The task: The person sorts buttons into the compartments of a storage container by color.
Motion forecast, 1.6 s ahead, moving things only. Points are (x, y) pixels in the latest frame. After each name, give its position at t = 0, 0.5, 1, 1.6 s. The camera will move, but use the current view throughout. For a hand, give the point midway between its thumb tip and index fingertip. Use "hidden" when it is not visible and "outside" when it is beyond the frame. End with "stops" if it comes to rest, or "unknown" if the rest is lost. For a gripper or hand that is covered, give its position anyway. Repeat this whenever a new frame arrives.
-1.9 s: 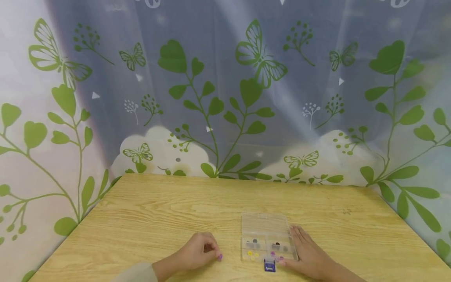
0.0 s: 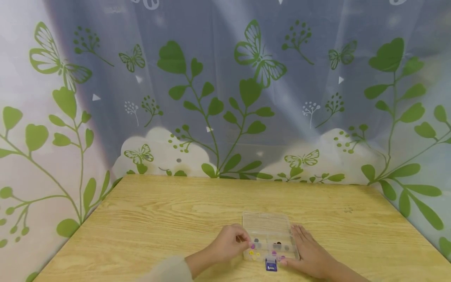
purple button: (253, 246) (262, 245) (272, 246) hidden
left hand: (251, 240) (259, 240) (267, 240) unknown

